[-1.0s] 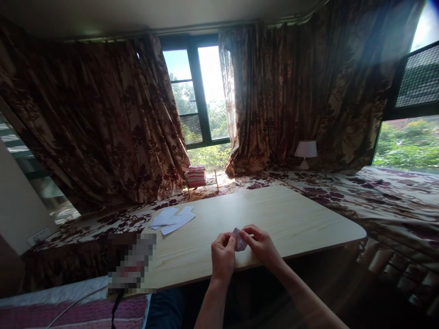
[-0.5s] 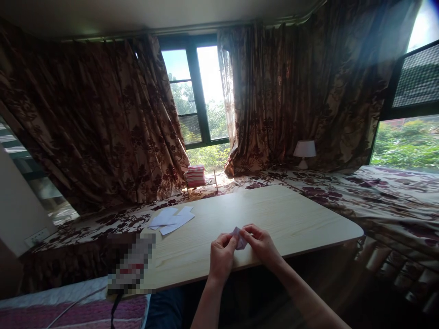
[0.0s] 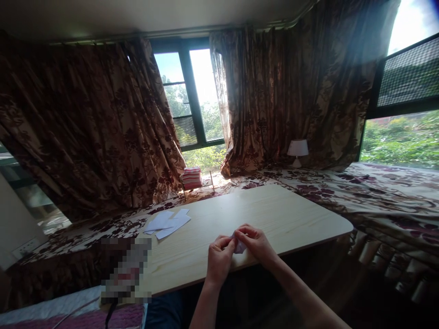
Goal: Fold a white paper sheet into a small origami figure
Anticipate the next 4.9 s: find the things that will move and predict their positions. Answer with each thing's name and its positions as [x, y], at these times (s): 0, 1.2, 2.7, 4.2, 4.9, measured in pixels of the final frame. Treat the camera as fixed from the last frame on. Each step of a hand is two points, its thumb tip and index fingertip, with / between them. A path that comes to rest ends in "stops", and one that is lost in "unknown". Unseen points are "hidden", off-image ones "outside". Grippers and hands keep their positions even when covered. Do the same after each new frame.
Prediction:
small folded white paper: [239, 244] [240, 241] [232, 238] [226, 234] [227, 238]
left hand: [237, 238]/[241, 239] [236, 241]/[240, 251] [227, 230]/[229, 230] [221, 230]/[224, 230] [227, 232]/[230, 233]

